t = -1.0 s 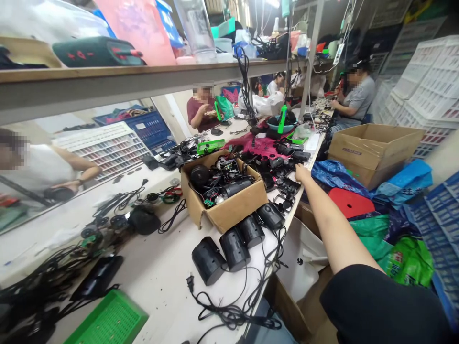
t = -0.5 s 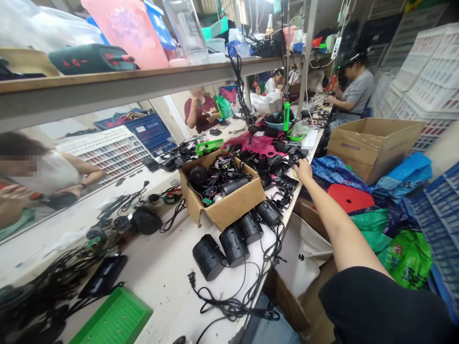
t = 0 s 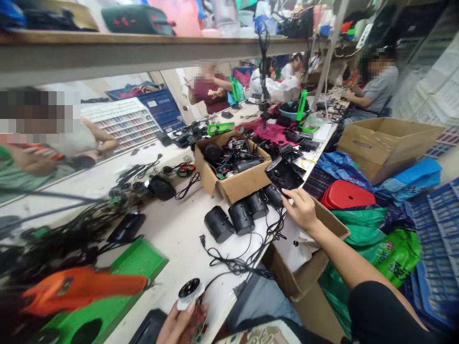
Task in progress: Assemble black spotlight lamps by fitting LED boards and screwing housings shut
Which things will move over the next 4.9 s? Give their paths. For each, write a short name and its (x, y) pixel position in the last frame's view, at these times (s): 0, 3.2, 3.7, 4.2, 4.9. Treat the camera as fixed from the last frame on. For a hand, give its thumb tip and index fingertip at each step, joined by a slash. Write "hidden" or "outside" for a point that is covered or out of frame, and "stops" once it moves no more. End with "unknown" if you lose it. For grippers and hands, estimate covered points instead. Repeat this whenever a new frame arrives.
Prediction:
black lamp housing half: (284, 175) outside stops
round LED module with wired green board: (190, 292) outside outside outside outside
round LED module with power cord: hidden hidden (190, 216) (156, 171) (178, 267)
left hand: (196, 301)/(194, 291) outside outside outside outside

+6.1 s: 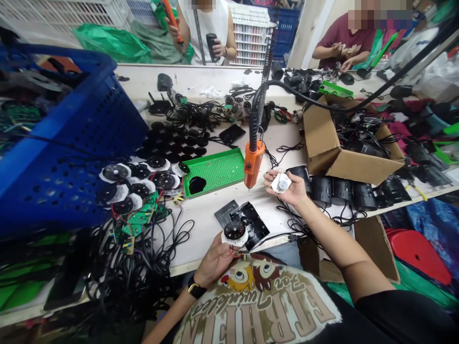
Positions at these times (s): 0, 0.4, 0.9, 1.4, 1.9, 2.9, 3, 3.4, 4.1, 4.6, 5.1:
round LED module with power cord: (281, 183) (270, 191) (266, 191) (265, 190) (265, 192) (261, 195) (261, 195) (262, 196) (261, 193) (259, 201) (263, 198)
right hand: (284, 173)/(269, 172) (268, 180)/(260, 180) (264, 201)/(258, 186) (262, 198)/(258, 185) (269, 197)/(259, 187) (263, 197)/(256, 191) (262, 195)/(256, 192) (266, 195)/(257, 190) (263, 200)/(257, 187) (263, 207)/(256, 190) (264, 211)/(269, 184)

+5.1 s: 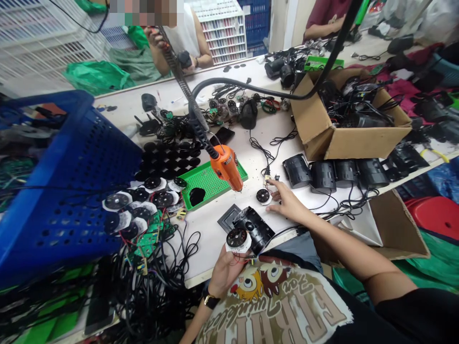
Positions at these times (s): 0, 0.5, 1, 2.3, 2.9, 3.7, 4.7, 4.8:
black lamp housing half: (257, 227) (257, 227) (257, 227) (257, 227) (257, 227) (257, 227) (257, 217) (258, 219)
round LED module with wired green board: (237, 240) (238, 238) (237, 235) (236, 235) (236, 235) (238, 239) (242, 231) (244, 235)
round LED module with power cord: (263, 196) (264, 196) (273, 176) (281, 172) (282, 174) (270, 185) (251, 203) (251, 203)
left hand: (230, 251)/(240, 238) (232, 247)/(239, 238) (231, 245)/(235, 234) (230, 244)/(233, 232) (228, 245)/(234, 232) (233, 248)/(240, 238) (239, 243)/(245, 230) (243, 248)/(249, 231)
right hand: (266, 209)/(266, 181) (263, 207)/(262, 185) (273, 180)/(272, 169) (289, 165)/(272, 172) (288, 166)/(271, 174) (270, 187)/(269, 175) (259, 204)/(255, 197) (257, 208)/(253, 202)

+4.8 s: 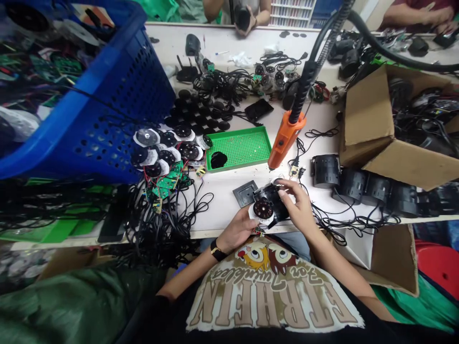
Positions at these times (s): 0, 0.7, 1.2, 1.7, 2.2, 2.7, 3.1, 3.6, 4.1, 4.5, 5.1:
black lamp housing half: (276, 202) (281, 217) (266, 199) (248, 195) (248, 194) (250, 199) (244, 218) (253, 205) stops
round LED module with wired green board: (262, 211) (251, 204) (243, 216) (243, 210) (246, 212) (298, 190) (282, 189) (259, 200) (251, 203) stops
left hand: (260, 222)/(266, 209) (251, 215)/(257, 201) (242, 227)/(247, 209) (246, 221)/(241, 203) (250, 226)/(245, 207) (250, 210)/(233, 192) (239, 216)/(244, 202) (241, 200)/(243, 196) (236, 194)/(248, 194) stops
right hand: (280, 192)/(277, 184) (292, 209)/(281, 203) (278, 196)/(267, 185) (261, 197)/(254, 188) (258, 217)/(255, 222) (295, 193)/(305, 192) (285, 195)/(288, 193) (268, 200)/(276, 198) (258, 199)/(264, 199) stops

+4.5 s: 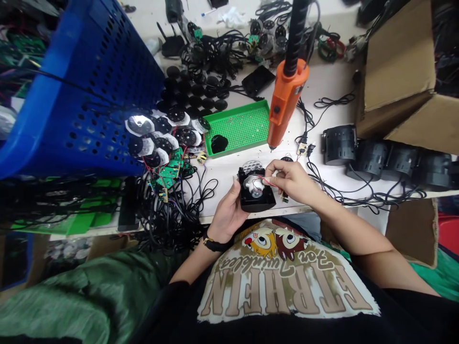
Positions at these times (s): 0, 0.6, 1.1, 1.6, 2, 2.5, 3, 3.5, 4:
left hand: (239, 176)/(254, 176) (239, 178)/(254, 176) (244, 178)/(254, 179) (250, 179)/(257, 176) (249, 180)/(255, 173) (246, 177)/(254, 176) (246, 178)/(254, 176) (250, 180)/(248, 168) (254, 194)/(237, 167)
right hand: (262, 180)/(269, 181) (263, 180)/(268, 181) (266, 181)/(269, 183) (271, 181)/(270, 183) (270, 180)/(269, 183) (271, 179)/(270, 183) (271, 179)/(271, 182) (262, 185)/(264, 181) (258, 197)/(251, 167)

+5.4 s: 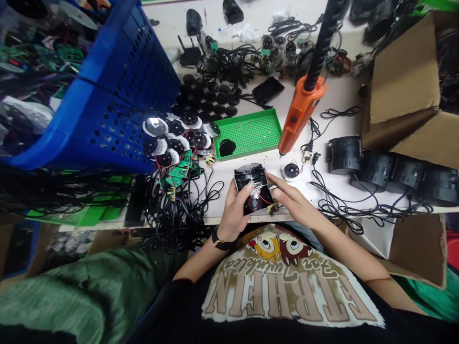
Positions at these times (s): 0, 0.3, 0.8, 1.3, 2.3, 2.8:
black lamp housing half: (253, 187) (243, 183) (241, 182) (237, 180) (248, 179) hidden
round LED module with wired green board: (253, 189) (247, 187) (246, 184) (240, 181) (249, 184) (251, 175)
left hand: (251, 181)/(250, 174) (240, 174)/(243, 177) (243, 178)/(233, 164) (236, 173)/(225, 159) (257, 194)/(236, 159) unknown
right hand: (271, 191)/(262, 172) (270, 209)/(273, 187) (275, 197)/(271, 190) (281, 189)/(266, 182) (261, 193)/(257, 195) (257, 189)/(256, 183)

